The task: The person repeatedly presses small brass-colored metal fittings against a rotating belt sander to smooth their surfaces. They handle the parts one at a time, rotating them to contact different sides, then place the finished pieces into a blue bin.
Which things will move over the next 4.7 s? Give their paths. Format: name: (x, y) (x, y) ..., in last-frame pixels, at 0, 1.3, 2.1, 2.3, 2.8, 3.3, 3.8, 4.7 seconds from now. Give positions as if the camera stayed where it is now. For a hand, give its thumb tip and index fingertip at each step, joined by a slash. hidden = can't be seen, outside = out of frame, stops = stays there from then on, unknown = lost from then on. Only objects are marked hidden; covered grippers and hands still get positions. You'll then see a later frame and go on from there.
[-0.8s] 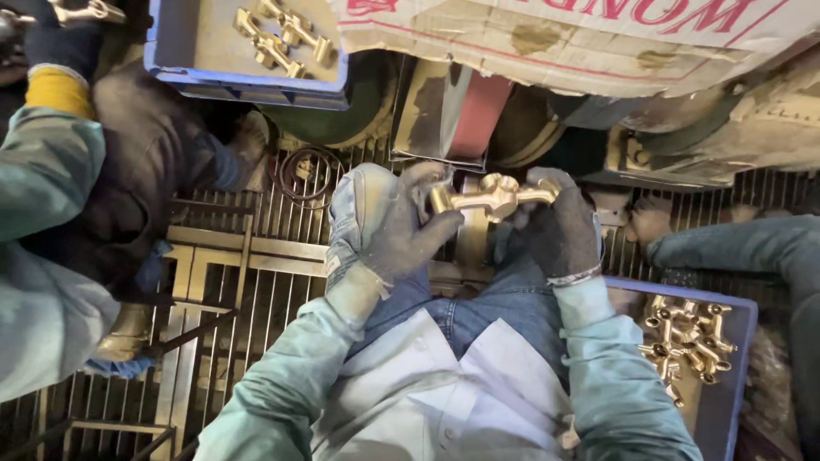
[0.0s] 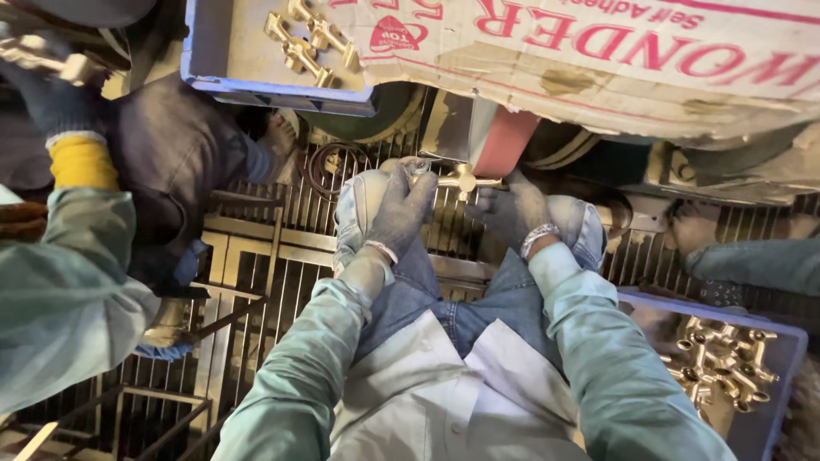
brass cross-shaped fitting: (463, 182) (465, 183) (510, 196) (498, 191) (501, 196) (514, 217) (505, 221) (483, 191)
left hand: (432, 176)/(425, 165) (419, 171)/(430, 163) (498, 207)/(498, 198) (490, 190)/(488, 191) (489, 195)/(488, 189) (492, 221)/(495, 206) (456, 189)/(460, 203) (447, 158)/(450, 175)
right hand: (506, 160)/(481, 168) (523, 184)/(506, 191) (502, 211)/(513, 182) (498, 198)/(505, 173) (504, 180)/(495, 201) (520, 192)/(494, 200) (580, 223)/(545, 223) (513, 185)/(515, 190)

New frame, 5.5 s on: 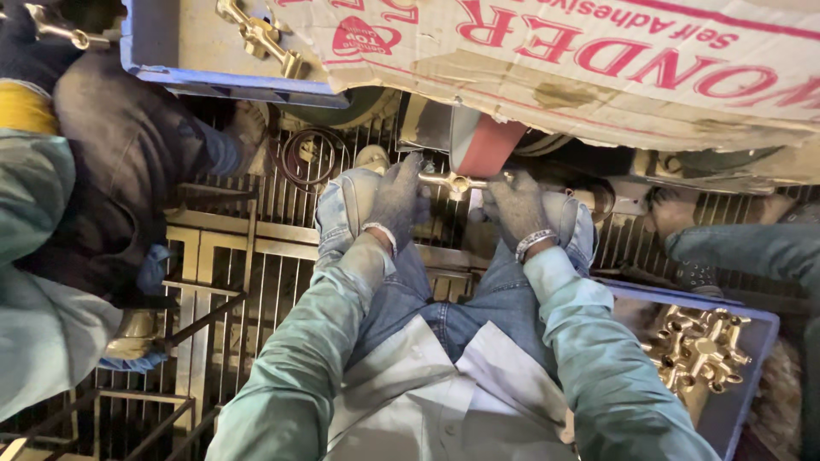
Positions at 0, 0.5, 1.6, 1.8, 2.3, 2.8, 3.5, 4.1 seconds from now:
brass cross-shaped fitting: (457, 184) (461, 217) hidden hidden hidden hidden hidden hidden
brass cross-shaped fitting: hidden hidden (669, 305) (576, 258) (507, 238) (487, 186) (497, 196) (463, 203)
left hand: (417, 153)/(425, 167) (418, 191)/(416, 171) (485, 273)/(495, 234) (527, 332)/(523, 261) (450, 247)/(456, 241) (433, 160)/(445, 173) (461, 154)/(487, 164) (413, 199)/(421, 199)
right hand: (487, 170)/(489, 178) (557, 257)/(578, 230) (727, 312)/(673, 288) (635, 275)/(590, 240) (563, 250)/(553, 220) (540, 194)/(530, 185) (501, 203)/(520, 198) (525, 201)/(509, 191)

